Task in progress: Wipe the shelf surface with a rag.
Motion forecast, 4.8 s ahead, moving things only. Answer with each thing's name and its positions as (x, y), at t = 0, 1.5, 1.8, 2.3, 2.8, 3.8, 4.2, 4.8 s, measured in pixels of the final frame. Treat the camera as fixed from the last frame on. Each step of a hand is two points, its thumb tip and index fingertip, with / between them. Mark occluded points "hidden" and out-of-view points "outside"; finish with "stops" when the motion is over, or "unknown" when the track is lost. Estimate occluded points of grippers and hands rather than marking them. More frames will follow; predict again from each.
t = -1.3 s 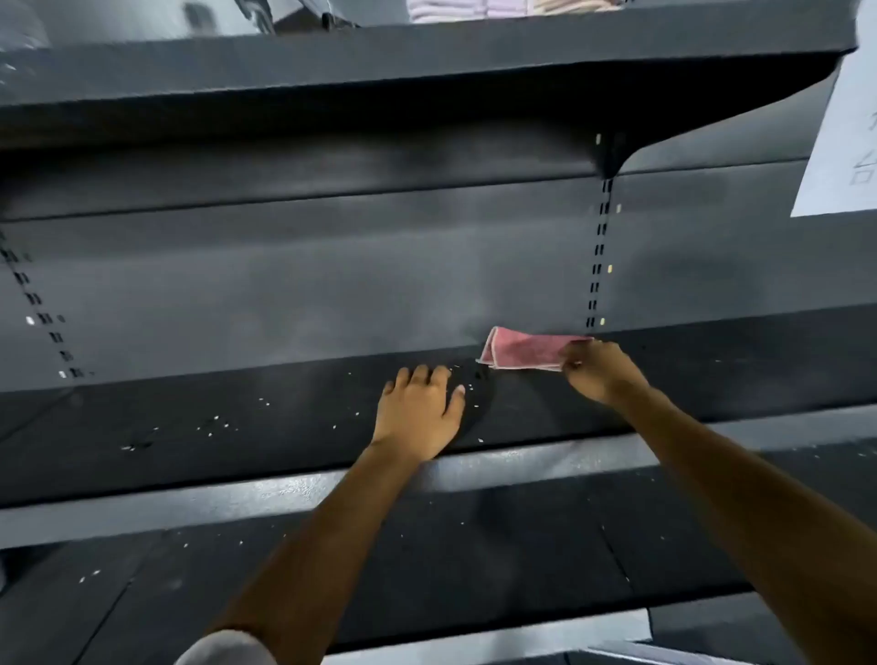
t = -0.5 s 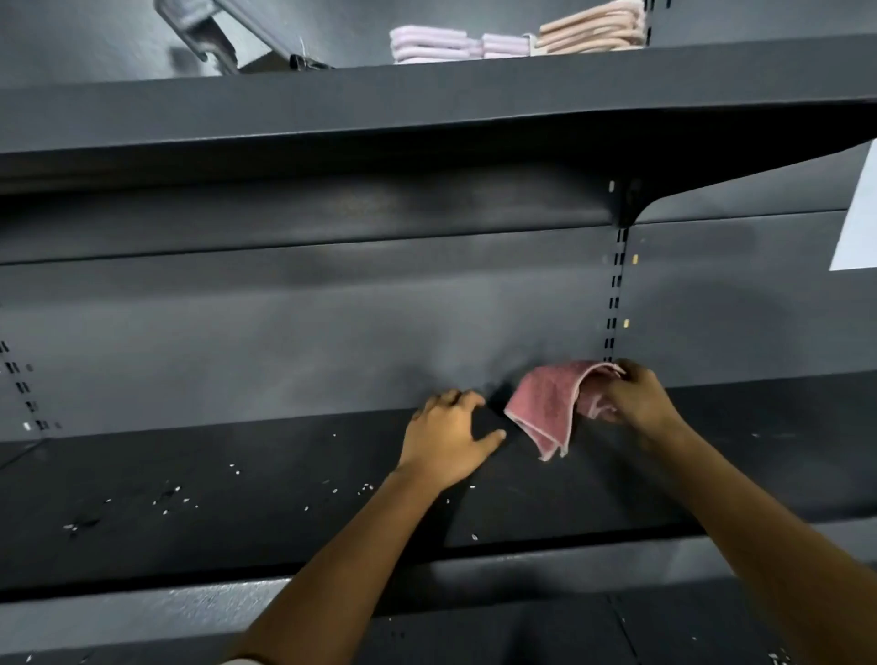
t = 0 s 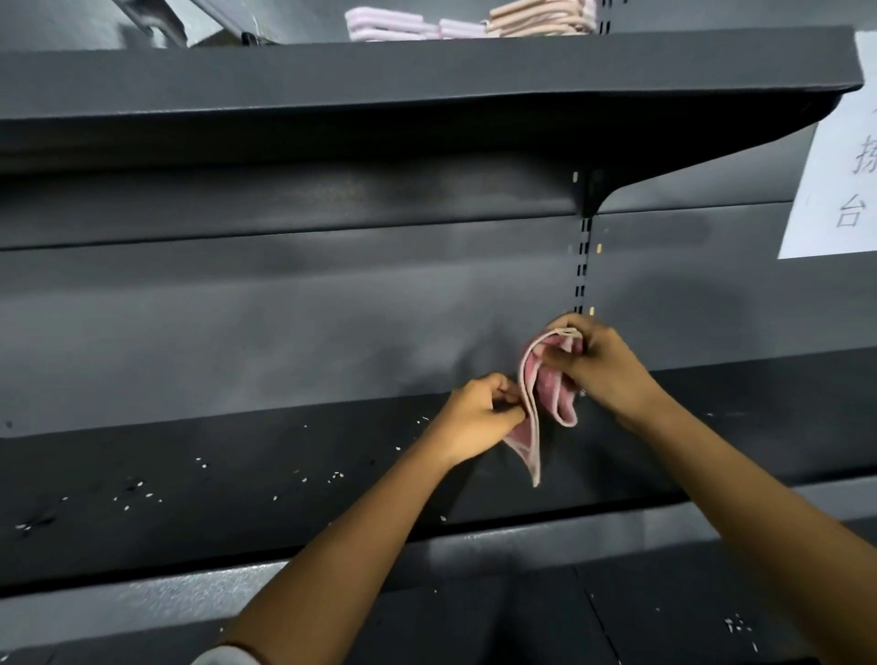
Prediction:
pink rag: (544, 395) (522, 421) (520, 419) (475, 395) (503, 496) (235, 482) (269, 467) (313, 448)
left hand: (534, 412)/(529, 396) (172, 526)/(184, 529) (165, 562)/(170, 570) (163, 565)/(167, 575) stops
right hand: (541, 351)/(542, 349) (520, 411)/(511, 415) (506, 405)/(512, 420) (485, 390)/(479, 395) (479, 524)/(465, 504) (250, 470)/(230, 464) unknown

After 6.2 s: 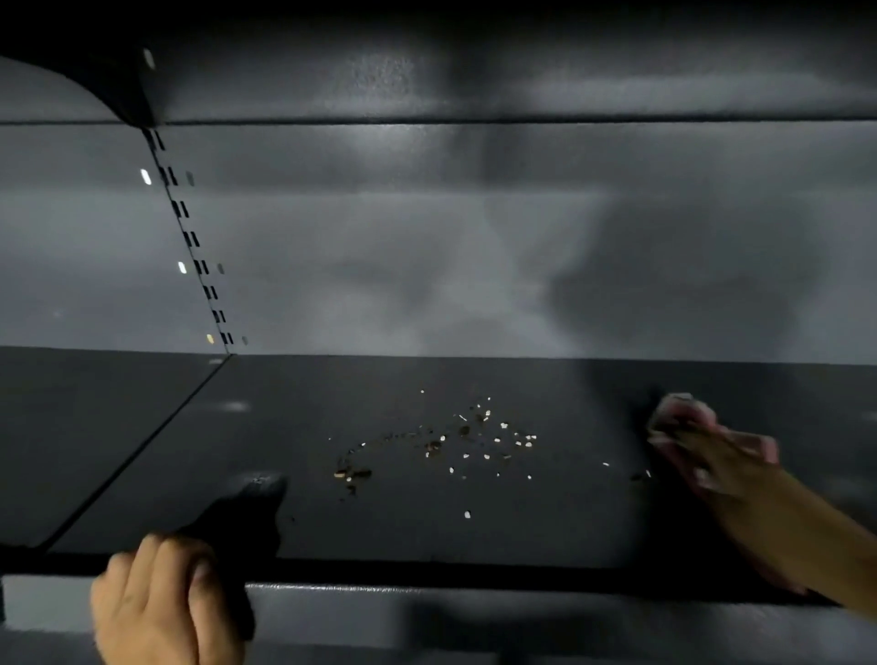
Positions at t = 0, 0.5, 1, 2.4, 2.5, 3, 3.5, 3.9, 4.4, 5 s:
pink rag: hidden (418, 397) (468, 546) (533, 396) (638, 443) (346, 387) (272, 605) (295, 424) (404, 503) (539, 431)

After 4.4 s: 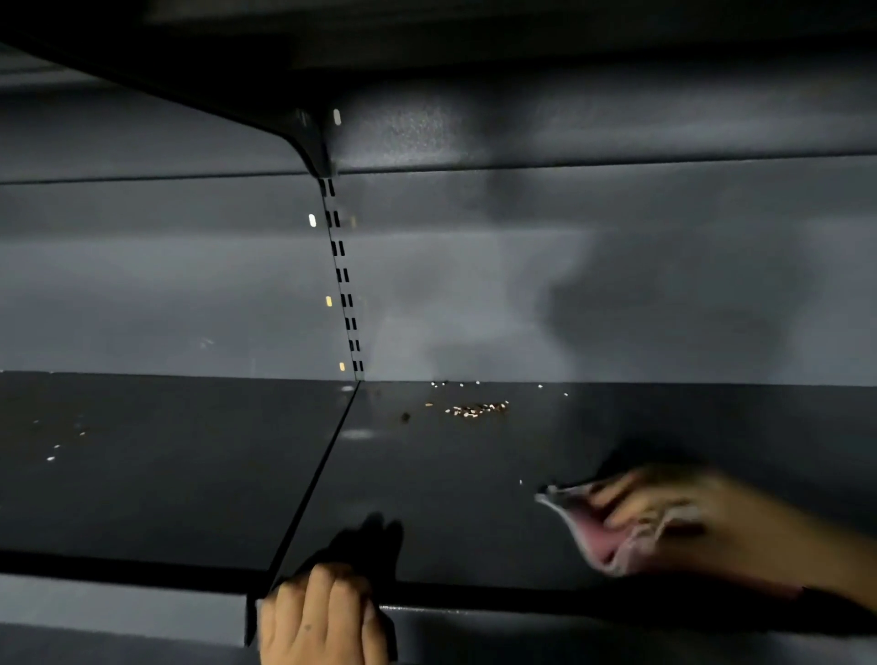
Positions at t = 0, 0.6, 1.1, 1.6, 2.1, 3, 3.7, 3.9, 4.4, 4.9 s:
pink rag: (623, 535) (721, 461) (480, 446) (657, 533) (477, 394) (575, 361) (495, 393) (429, 387) (360, 391) (442, 419)
left hand: (365, 586)/(382, 571) (371, 576)/(380, 587) (377, 583)/(366, 589) (410, 511)/(399, 515) (403, 509)/(396, 502) (407, 505)/(399, 496) (401, 525)/(399, 508) (393, 548)/(396, 516) (397, 531)/(398, 524) (391, 532)/(393, 514)
right hand: (602, 540)/(576, 507) (697, 432)/(684, 405) (497, 437)/(474, 405) (673, 594)/(625, 555) (498, 397)/(474, 382) (588, 387)/(572, 371) (460, 404)/(491, 385) (409, 390)/(427, 376) (361, 384)/(346, 374) (429, 440)/(437, 408)

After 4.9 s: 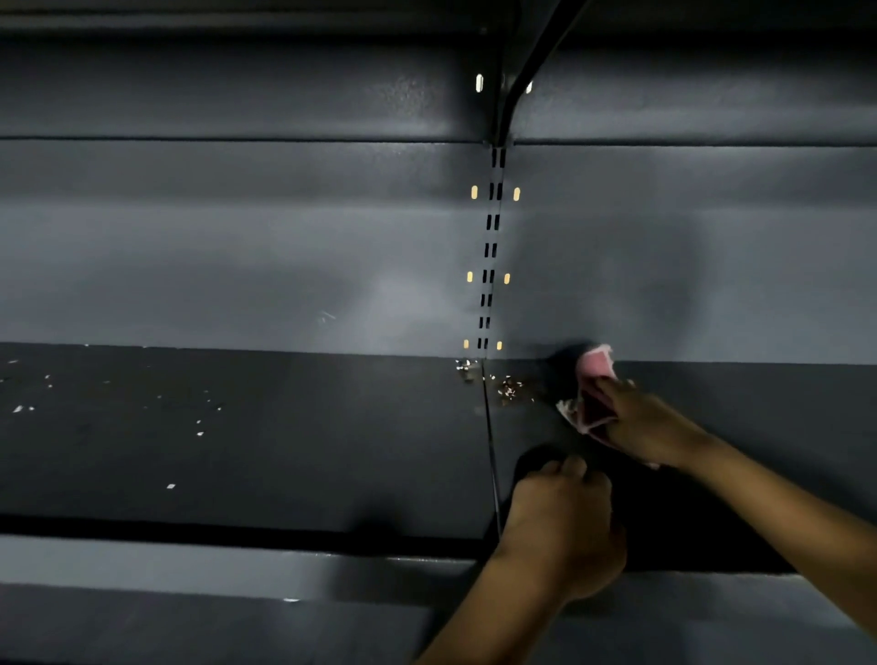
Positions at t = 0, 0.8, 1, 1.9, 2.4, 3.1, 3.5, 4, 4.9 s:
pink rag: (593, 395) (565, 357) (564, 365) (579, 374) (408, 363) (373, 358) (425, 365) (390, 354) (336, 378)
left hand: (610, 499)/(591, 483) (607, 496)/(589, 490) (609, 499)/(592, 482) (400, 461)/(388, 441) (341, 469)/(337, 447) (314, 462)/(317, 434) (322, 457)/(321, 430) (312, 458)/(312, 448) (287, 454)/(294, 441)
right hand: (586, 414)/(581, 384) (575, 345)/(568, 325) (551, 383)/(577, 365) (556, 399)/(558, 361) (414, 353)/(397, 323) (397, 359)/(375, 330) (407, 376)/(410, 359) (379, 334)/(375, 312) (360, 388)/(321, 361)

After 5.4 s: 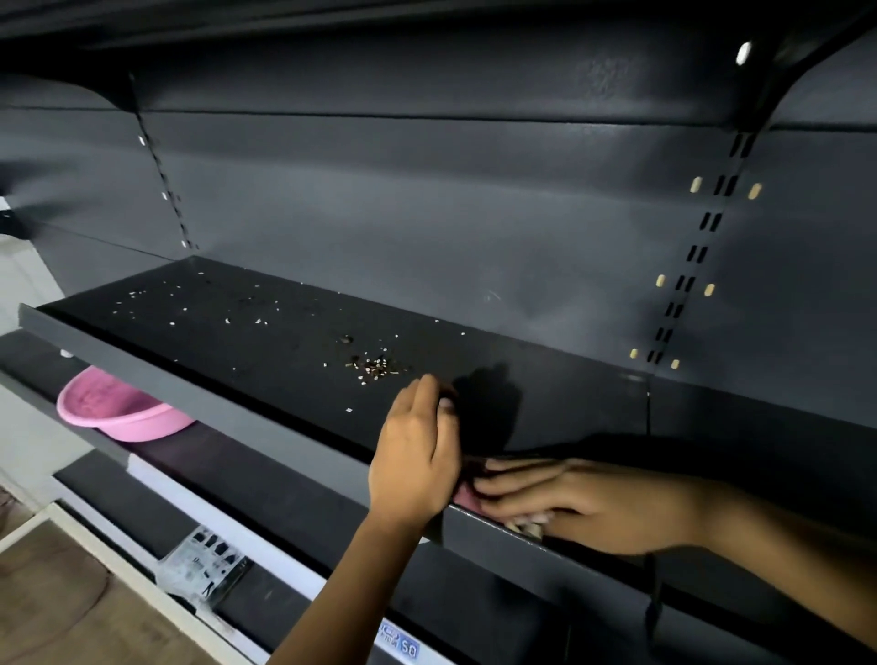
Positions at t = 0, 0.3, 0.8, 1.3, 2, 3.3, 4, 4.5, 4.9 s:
pink rag: (493, 506) (376, 375) (494, 493) (337, 368) (380, 337) (414, 308) (311, 306) (405, 371) (251, 339)
left hand: (445, 399)/(451, 412) (441, 406)/(438, 405) (452, 488)/(446, 491) (329, 453)/(338, 460) (324, 436)/(322, 432) (323, 441)/(330, 431) (315, 444)/(319, 439) (323, 440)/(317, 436) (309, 430)/(308, 429)
right hand: (521, 509)/(477, 504) (429, 389)/(412, 382) (491, 500)/(467, 498) (373, 367)/(343, 351) (372, 350)/(373, 346) (412, 312)/(419, 299) (311, 296)/(305, 285) (384, 394)/(405, 351) (260, 347)/(251, 339)

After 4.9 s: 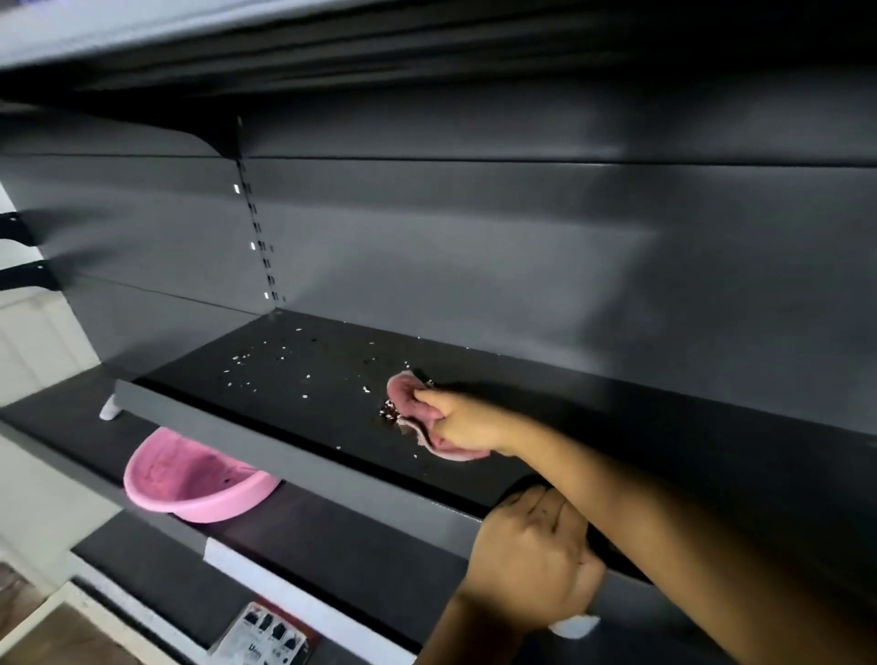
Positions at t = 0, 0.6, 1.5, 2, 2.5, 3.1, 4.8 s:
pink rag: (425, 417) (551, 517) (382, 454) (302, 385) (495, 435) (309, 359) (405, 343)
left hand: (578, 546)/(570, 543) (412, 515)/(410, 496) (368, 507)/(370, 469) (305, 468)/(314, 441) (300, 463)/(317, 435) (290, 459)/(317, 436) unknown
right hand: (443, 427)/(419, 415) (601, 548)/(546, 519) (418, 482)/(372, 473) (340, 394)/(303, 389) (499, 447)/(467, 423) (316, 365)/(316, 330) (390, 351)/(397, 336)

